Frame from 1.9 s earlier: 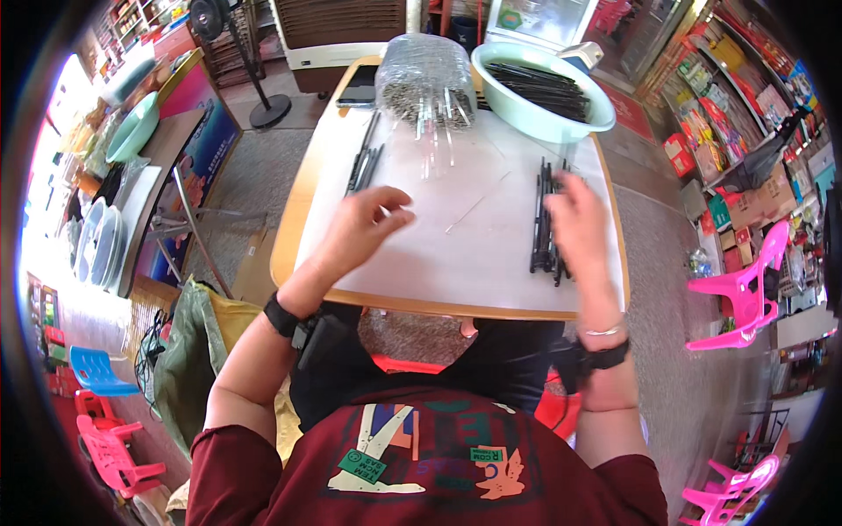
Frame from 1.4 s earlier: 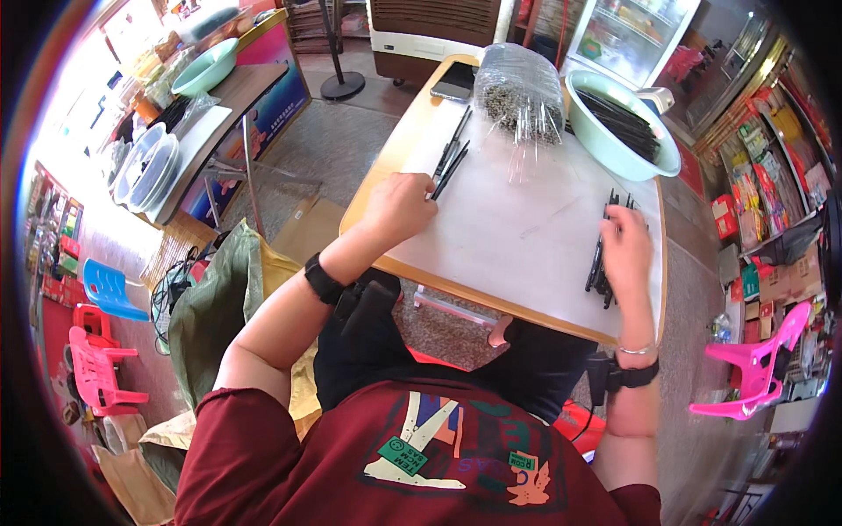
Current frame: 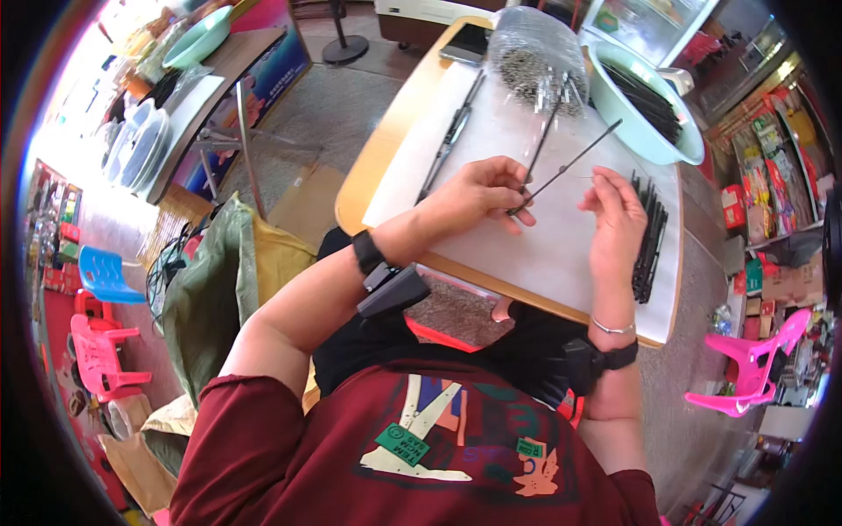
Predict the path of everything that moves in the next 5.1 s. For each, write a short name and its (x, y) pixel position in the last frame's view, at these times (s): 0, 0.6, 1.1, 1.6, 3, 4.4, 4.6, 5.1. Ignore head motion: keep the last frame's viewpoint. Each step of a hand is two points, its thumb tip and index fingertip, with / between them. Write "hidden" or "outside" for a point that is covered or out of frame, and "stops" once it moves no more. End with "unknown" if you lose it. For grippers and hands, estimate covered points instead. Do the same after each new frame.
black folding umbrella rib: (533, 171) (532, 157) (533, 159) (535, 163) (514, 173) (661, 234) hidden hidden
left hand: (520, 199)/(524, 184) (514, 204)/(521, 184) (515, 206)/(523, 187) (519, 214)/(522, 200) (518, 201)/(522, 193) (436, 164)/(424, 148) (421, 175)/(416, 164) (399, 200)/(396, 197)
right hand: (598, 178)/(592, 170) (565, 179)/(556, 174) (559, 182)/(549, 176) (555, 182)/(547, 178) (551, 189)/(539, 176) (654, 229)/(661, 210) (648, 224)/(661, 212) (471, 207)/(474, 203)

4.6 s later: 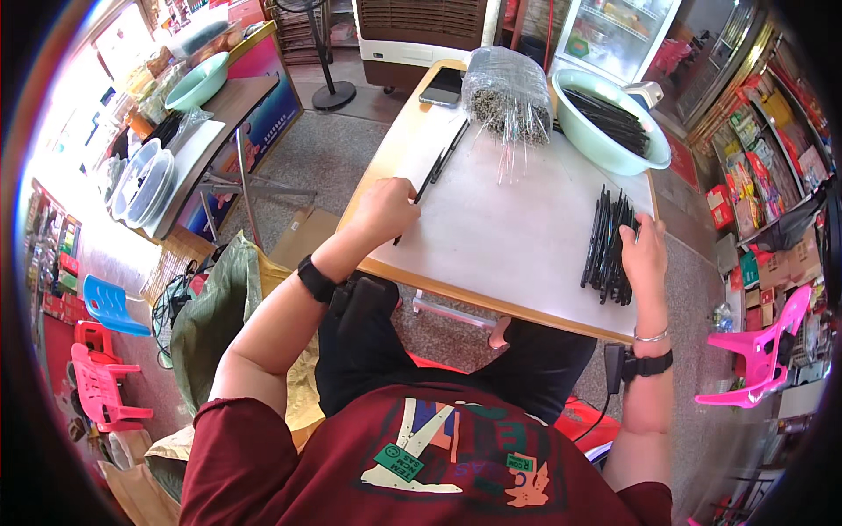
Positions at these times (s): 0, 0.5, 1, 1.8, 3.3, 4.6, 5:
black folding umbrella rib: (421, 192) (421, 207) (484, 172) (443, 104) (592, 177) (435, 139) (473, 151)
left hand: (412, 209)/(408, 199) (394, 231)/(391, 229) (474, 203)/(471, 205) (436, 106)/(444, 109) (594, 186)/(601, 197) (443, 167)/(442, 167) (475, 191)/(473, 189)
right hand: (626, 232)/(638, 219) (458, 233)/(461, 230) (491, 197)/(487, 198) (414, 283)/(412, 253) (436, 276)/(426, 285) (529, 199)/(529, 199) (526, 179)/(531, 182)

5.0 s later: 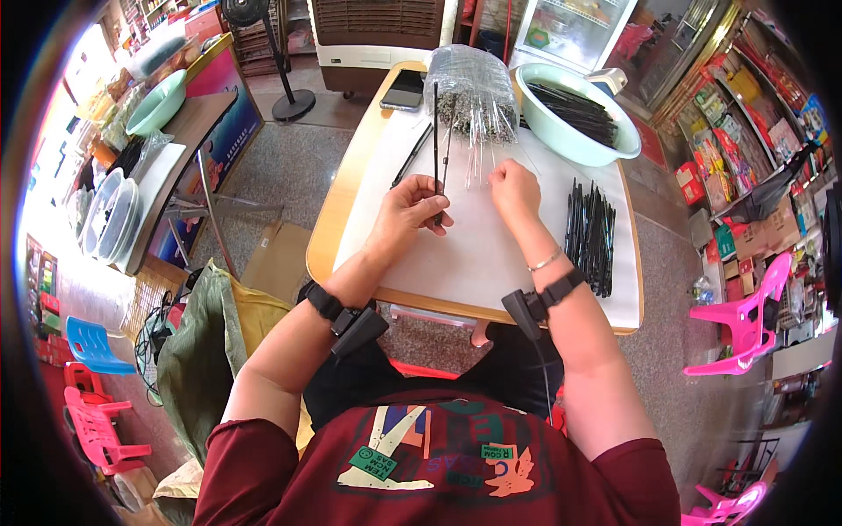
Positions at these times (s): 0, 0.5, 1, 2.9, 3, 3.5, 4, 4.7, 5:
black folding umbrella rib: (439, 158) (441, 157) (451, 158) (479, 187) (465, 196) (449, 200) (445, 203) (446, 209) (490, 199)
thin silver wire: (493, 155) (514, 217) (508, 198) (498, 193) (503, 183) (500, 187) (507, 190) hidden hidden
left hand: (444, 198)/(442, 196) (445, 202)/(442, 197) (449, 209)/(450, 196) (461, 241)/(469, 223) (460, 233)/(459, 223) (456, 220)/(454, 216) (463, 227)/(461, 220) (467, 231)/(471, 223) (467, 240)/(470, 232)
right hand: (495, 179)/(499, 181) (570, 246)/(575, 248) (502, 206)/(503, 206) (495, 198)/(489, 200) (494, 194)/(486, 196) (488, 203)/(477, 198) (486, 203)/(476, 198) (478, 201)/(472, 204) (478, 208)/(487, 196)

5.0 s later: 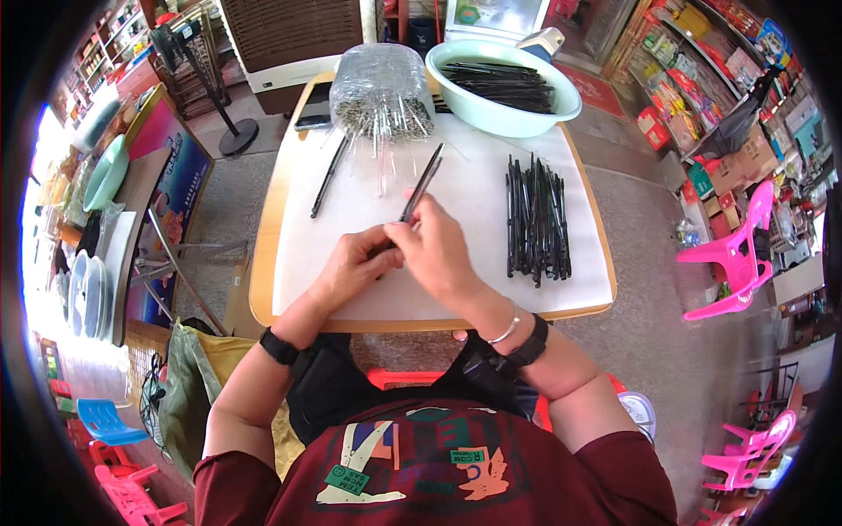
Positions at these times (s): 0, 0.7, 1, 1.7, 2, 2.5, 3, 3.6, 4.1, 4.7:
black folding umbrella rib: (412, 204) (514, 211) hidden hidden hidden hidden hidden hidden hidden hidden
black folding umbrella rib: (329, 175) (330, 186) (294, 210) (369, 170) (366, 172) (351, 169) (331, 169) (335, 171) (358, 163) (388, 180)
thin silver wire: hidden hidden hidden (399, 200) (435, 219) (437, 240) (431, 183) (456, 199) (457, 211) (439, 184)
left hand: (398, 252)/(401, 242) (312, 224)/(307, 220) (294, 251)/(290, 250) (375, 213)/(371, 212) (374, 212)/(368, 210) (364, 208)/(358, 208) (354, 204)/(347, 204) (354, 203)/(348, 204) (373, 216)/(368, 207) (389, 238)/(389, 212)
right hand: (397, 219)/(409, 201) (506, 199)/(514, 191) (411, 183)/(421, 179) (441, 231)/(445, 227) (496, 246)/(497, 245) (492, 261)/(497, 259) (494, 220)/(496, 219) (518, 218)/(522, 214) (458, 208)/(462, 207) (430, 186)/(426, 188)

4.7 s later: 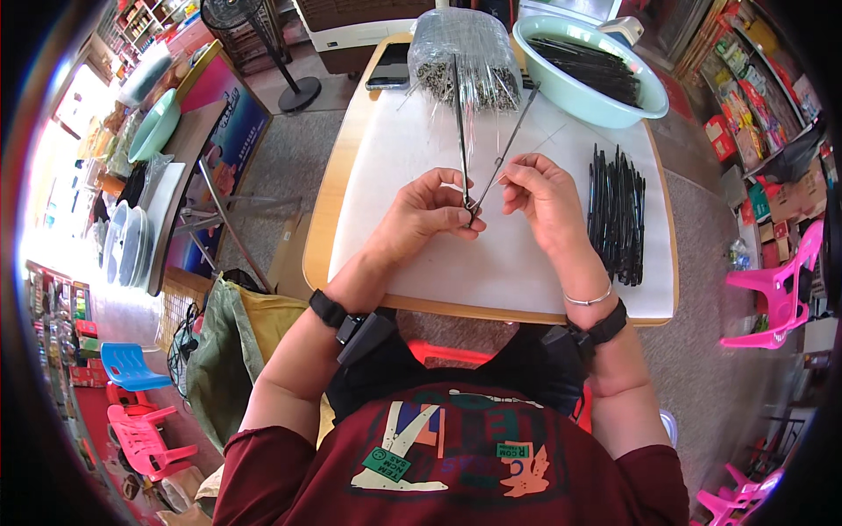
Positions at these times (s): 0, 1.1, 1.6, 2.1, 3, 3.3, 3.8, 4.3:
black folding umbrella rib: (471, 151) (478, 160) (480, 163) (430, 174) (447, 189) (448, 187) (460, 186) hidden
thin silver wire: (524, 163) (511, 170) (510, 161) (506, 146) (511, 167) hidden hidden hidden
left hand: (465, 213)/(467, 186) (468, 224)/(474, 195) (470, 220)/(467, 208) (444, 186)/(437, 182) (471, 209)/(472, 199) (470, 212)/(474, 200) (476, 206)/(473, 201) (601, 201)/(578, 206)
right hand: (515, 164)/(509, 165) (508, 174)/(504, 174) (501, 174)/(497, 174) (494, 203)/(479, 153) (493, 188)/(483, 185) (484, 183)/(482, 186) (488, 197)/(499, 192) (622, 186)/(624, 200)

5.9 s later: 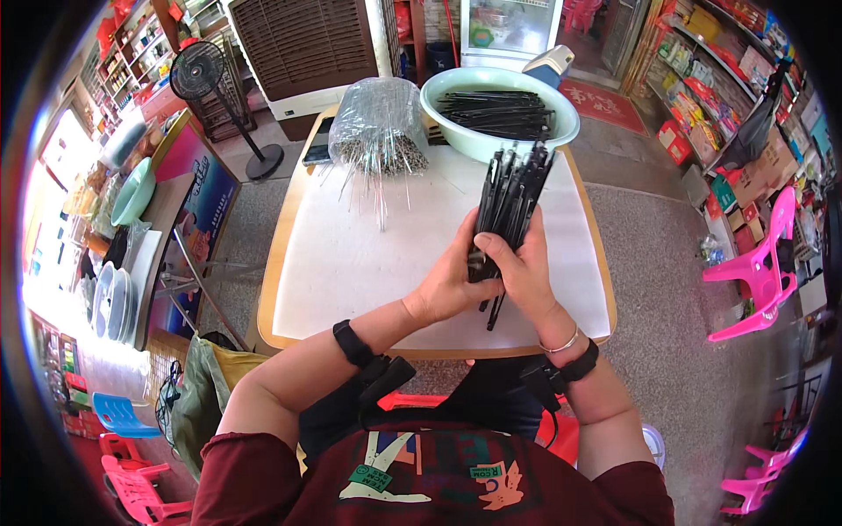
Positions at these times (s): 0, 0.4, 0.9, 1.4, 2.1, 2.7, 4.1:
bundle of black umbrella ribs: (505, 224) (493, 218) (500, 219) (498, 224) (506, 225) (501, 230) (509, 115)
left hand: (498, 280)/(479, 208) (501, 272)/(502, 221) (512, 270)/(506, 225) (505, 279)/(507, 249) (516, 278)/(514, 239) (503, 292)/(512, 240) (409, 270)/(415, 261)
right hand: (484, 235)/(503, 198) (469, 238)/(492, 180) (474, 234)/(507, 159) (474, 257)/(492, 183) (538, 191)/(531, 149) (470, 229)/(486, 196) (517, 96)/(526, 99)

